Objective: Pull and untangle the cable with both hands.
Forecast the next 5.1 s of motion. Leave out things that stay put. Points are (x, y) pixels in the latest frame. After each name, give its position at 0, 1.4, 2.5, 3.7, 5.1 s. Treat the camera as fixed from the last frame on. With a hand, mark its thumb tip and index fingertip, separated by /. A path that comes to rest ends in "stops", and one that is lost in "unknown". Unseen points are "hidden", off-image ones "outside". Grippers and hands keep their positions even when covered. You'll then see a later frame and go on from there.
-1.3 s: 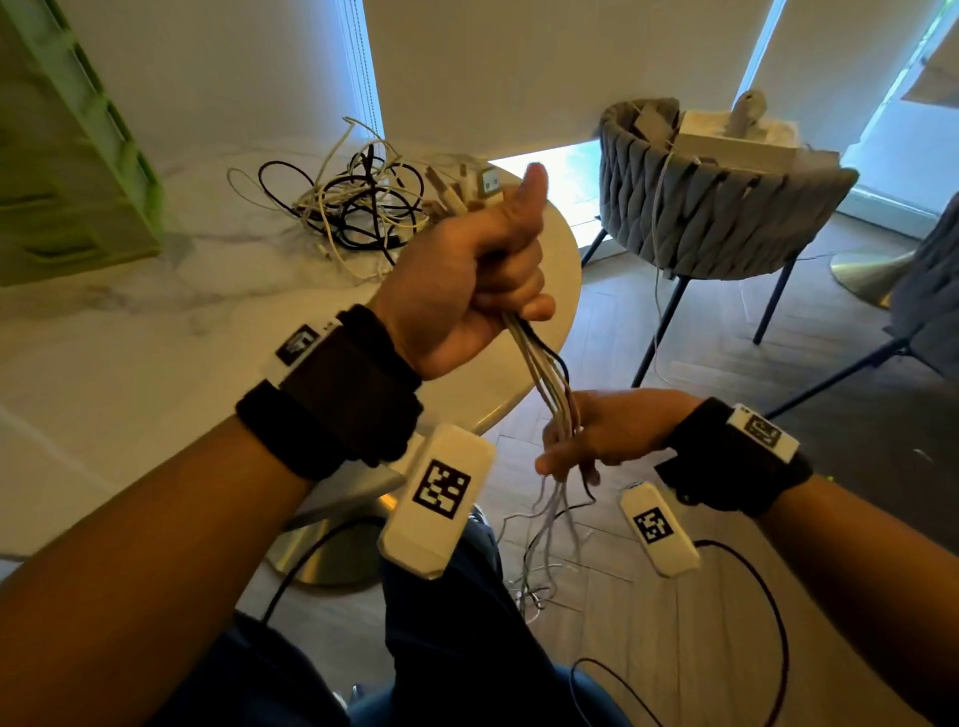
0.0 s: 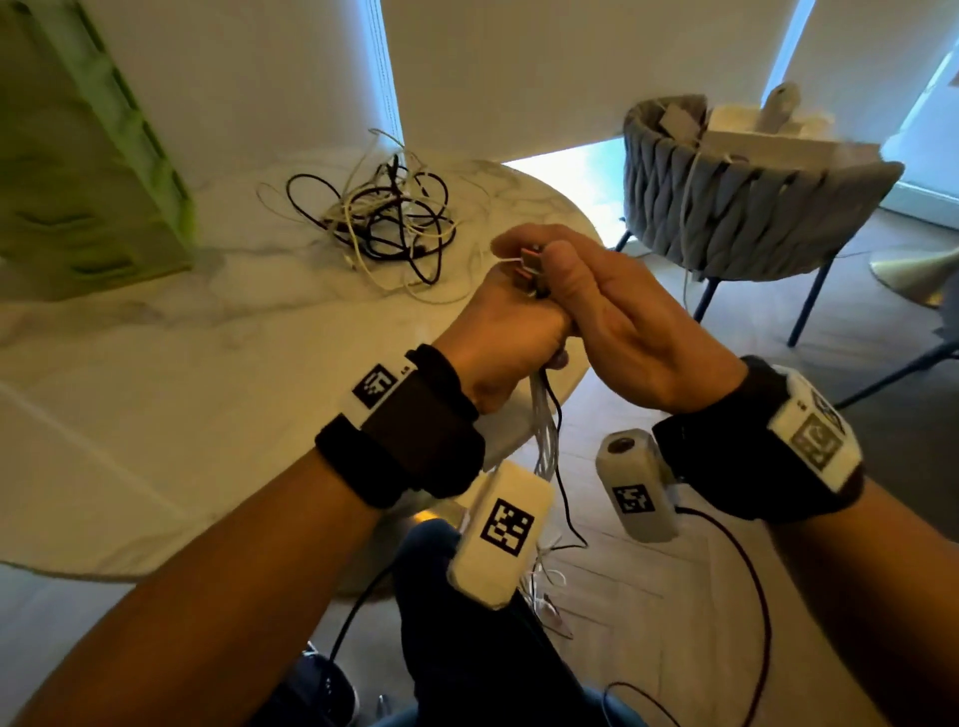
bundle of mostly white cables: (544, 412) (290, 319) (279, 298) (265, 296) (271, 300)
tangle of black and white cables: (387, 214) (387, 214) (333, 218) (203, 189) (203, 189)
left hand: (563, 325)/(574, 321) (214, 207)/(219, 210) (196, 193)/(225, 183) (253, 256)/(230, 184) (257, 228)/(241, 215)
right hand: (549, 244)/(495, 235) (341, 223)/(340, 183) (282, 166)/(302, 190) (182, 186)/(176, 194) (228, 177)/(197, 169)

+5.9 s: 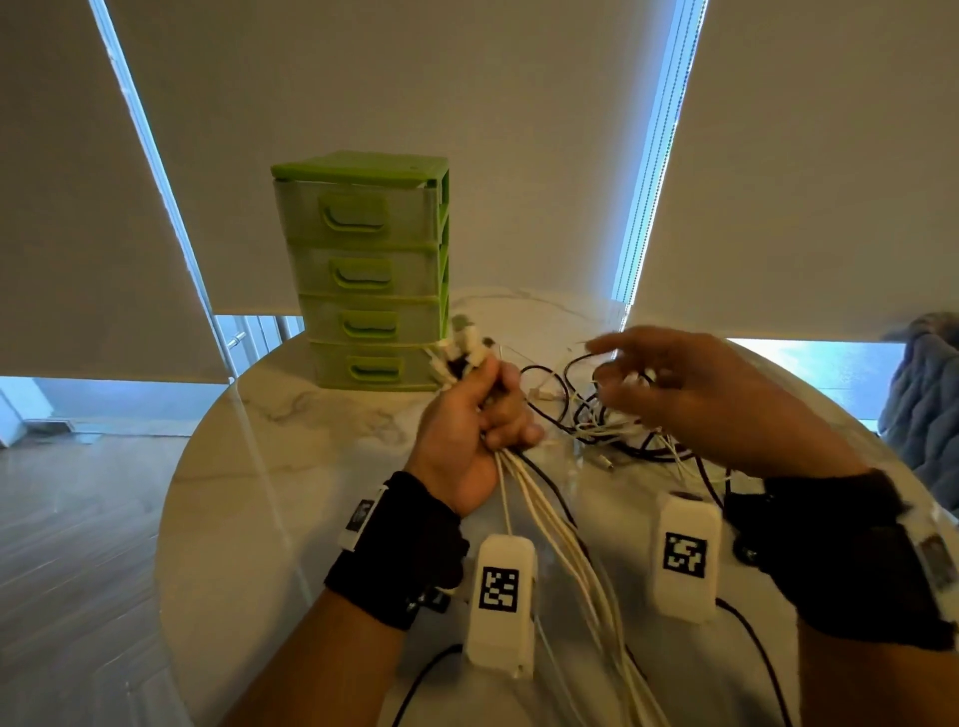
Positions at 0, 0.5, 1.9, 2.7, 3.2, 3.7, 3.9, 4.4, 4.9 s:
bundle of mostly white cables: (539, 502) (554, 463) (587, 466) (537, 424) (565, 452) (579, 463) (570, 440) (558, 427) (568, 438)
tangle of black and white cables: (607, 417) (666, 416) (663, 412) (646, 392) (662, 408) (665, 414) (635, 404) (613, 360) (612, 370)
white USB cable: hidden (628, 338) (849, 422) (520, 397) (860, 329) (736, 307) (588, 447) (567, 430) (564, 423)
left hand: (495, 352)/(519, 384) (584, 366)/(606, 365) (628, 345)/(645, 335) (555, 300)/(572, 291) (645, 361)/(652, 361) (637, 352)/(650, 341) (604, 323)/(611, 310) (579, 301)/(572, 294) (619, 304)/(616, 289)
right hand: (587, 392)/(572, 351) (644, 326)/(630, 330) (630, 381)/(635, 328) (639, 362)/(662, 298) (654, 319)/(650, 321) (649, 327)/(647, 329) (592, 373)/(629, 349) (634, 350)/(638, 350) (615, 331)/(631, 352)

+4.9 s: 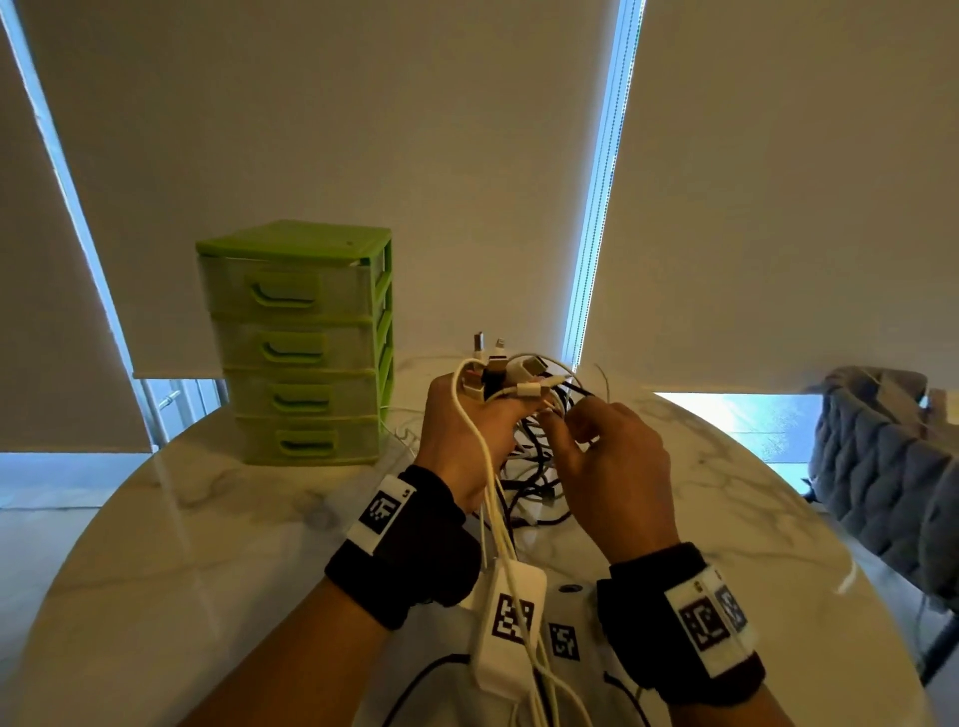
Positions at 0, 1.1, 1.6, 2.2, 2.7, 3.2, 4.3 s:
bundle of mostly white cables: (498, 528) (477, 522) (479, 524) (459, 505) (472, 507) (451, 500) (440, 555)
tangle of black and white cables: (533, 462) (538, 509) (539, 498) (534, 478) (535, 467) (534, 465) (614, 557)
white USB cable: (494, 510) (394, 565) (404, 581) (419, 576) (421, 581) (408, 587) (609, 709)
left hand: (545, 386)/(540, 373) (547, 420)/(547, 397) (528, 394)/(532, 381) (498, 364)/(497, 358) (489, 360)/(498, 352) (464, 364)/(475, 358) (505, 430)/(525, 425)
right hand: (544, 411)/(560, 432) (558, 407)/(551, 417) (547, 406)/(565, 388) (568, 400)/(579, 379) (564, 412)/(565, 417) (568, 420)/(565, 432) (697, 440)/(683, 458)

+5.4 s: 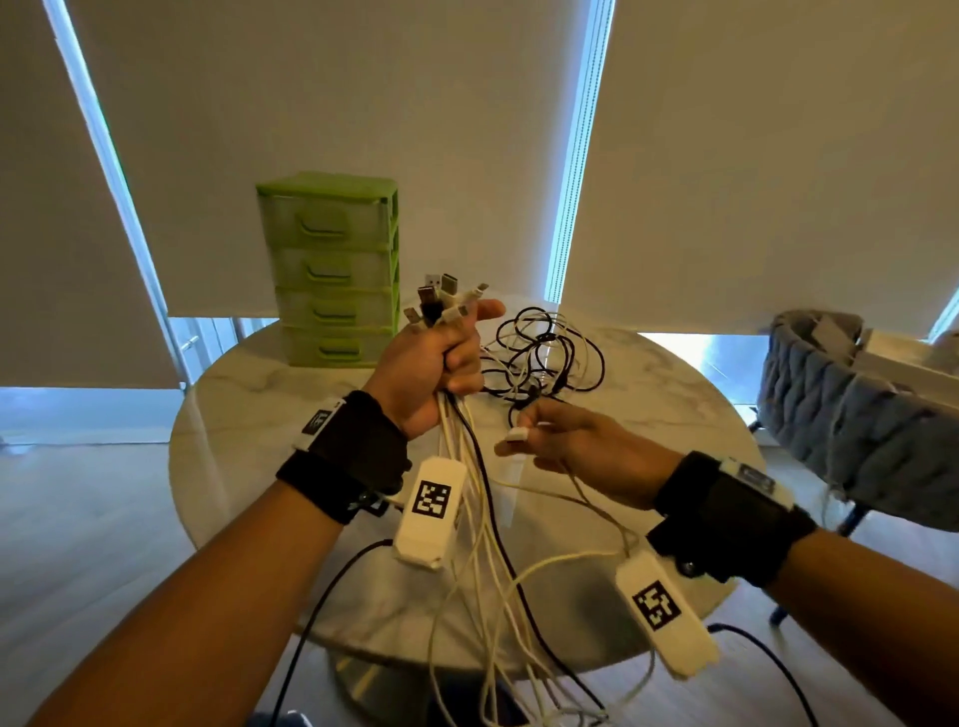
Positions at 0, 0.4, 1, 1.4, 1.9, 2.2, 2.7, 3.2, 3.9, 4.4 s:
bundle of mostly white cables: (458, 442) (453, 448) (431, 451) (464, 458) (461, 463) (460, 469) (459, 471) (461, 463) (458, 470) (462, 470)
white USB cable: (577, 552) (581, 472) (584, 471) (561, 492) (548, 510) (538, 545) (533, 552) (531, 565) stops
left hand: (472, 305)/(499, 313) (469, 335)/(494, 348) (448, 346)/(463, 342) (482, 345)/(494, 338) (480, 357)/(496, 364) (485, 351)/(495, 369) (489, 363)/(481, 375) (479, 371)/(457, 377) (476, 380)/(466, 385) (488, 374)/(455, 382)
right hand: (524, 436)/(518, 441) (588, 338)/(577, 346) (579, 331)/(582, 343) (529, 331)/(527, 348) (509, 330)/(491, 326) (485, 336)/(476, 343) (458, 350)/(436, 301) (450, 320)/(415, 304) (412, 341)/(403, 339) (442, 297)/(426, 311)

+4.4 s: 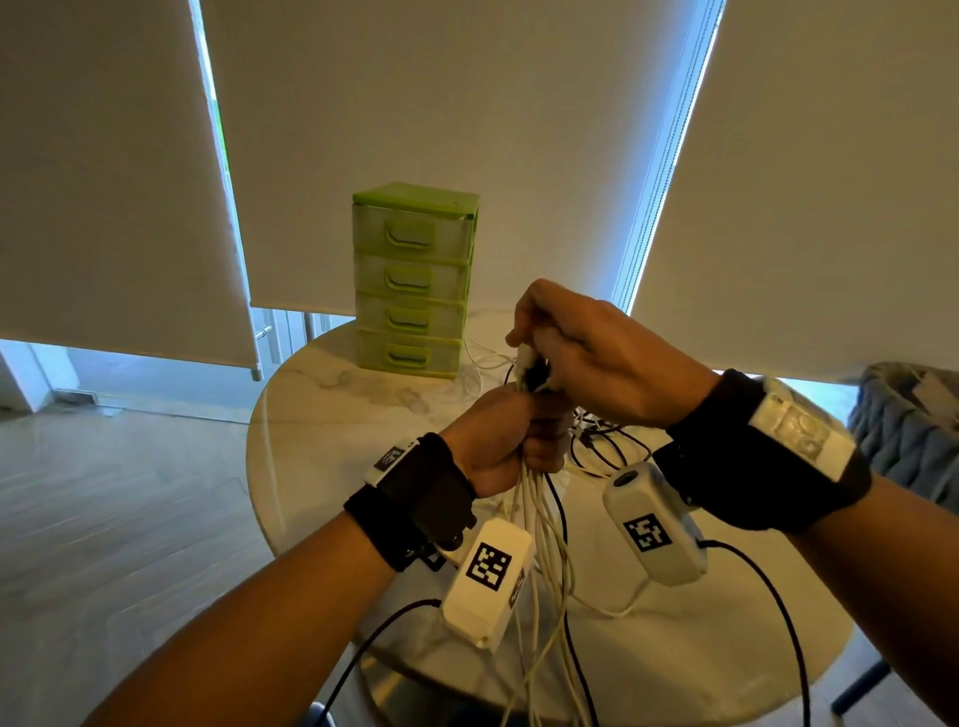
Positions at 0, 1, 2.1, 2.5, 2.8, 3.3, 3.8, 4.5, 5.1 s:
bundle of mostly white cables: (536, 502) (590, 508) outside (811, 715) outside (794, 712) (803, 691) (827, 697) (814, 706)
left hand: (568, 404)/(537, 409) (573, 337)/(590, 365) outside (944, 618)/(953, 663) (913, 614)/(923, 654) (847, 576)/(859, 586) (884, 550)/(889, 559) (887, 603)/(918, 642) (865, 578)/(877, 610)
right hand: (537, 323)/(518, 335) (558, 456)/(531, 474) outside outside outside (773, 516)/(755, 487) (837, 496)/(786, 488) (805, 469)/(838, 525) (820, 456)/(775, 502)

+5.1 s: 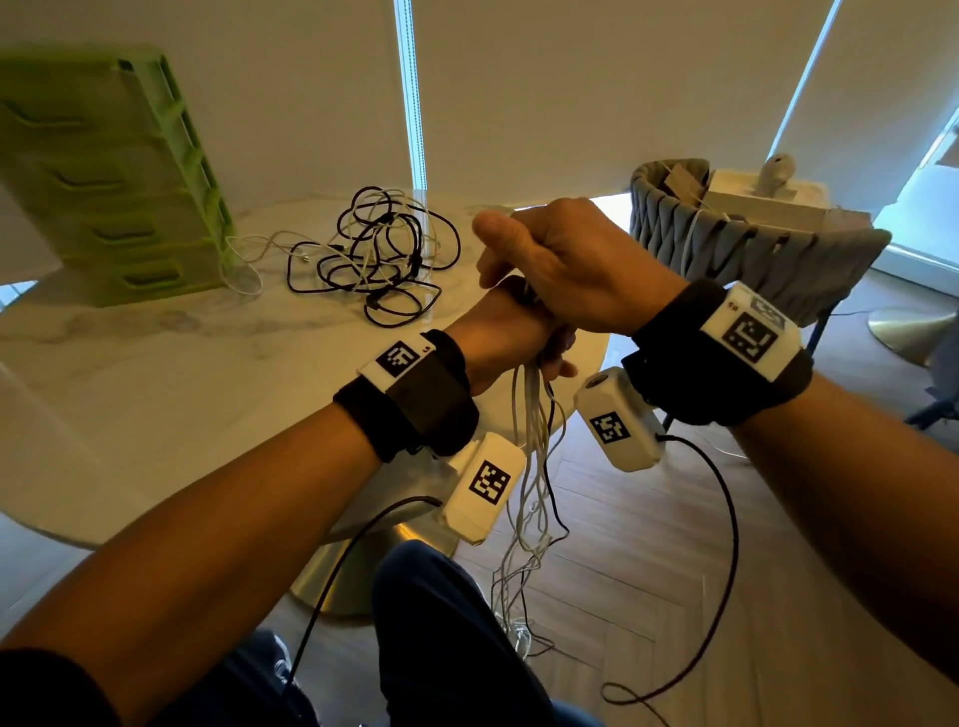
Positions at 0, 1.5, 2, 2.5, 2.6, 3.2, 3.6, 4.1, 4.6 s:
bundle of mostly white cables: (533, 417) (558, 402) (490, 404) (417, 368) (401, 361) (322, 338) (312, 331) (313, 330) (294, 314)
thin white cable: hidden hidden hidden hidden hidden hidden (312, 7) (283, 122) (328, 332)
left hand: (562, 312)/(565, 330) (548, 253)/(554, 301) (488, 303)/(494, 308) (399, 275)/(408, 280) (381, 272)/(391, 275) (264, 231)/(283, 238) (235, 233)/(264, 237) (267, 239)/(290, 234) (256, 221)/(280, 228)
right hand: (478, 210)/(480, 274) (579, 456)/(579, 431) (391, 231)/(405, 267) (307, 206)/(333, 243) (282, 217)/(321, 258) (321, 229)/(339, 210) (384, 54)/(374, 65) (322, 165)/(317, 191) (275, 241)/(279, 219)

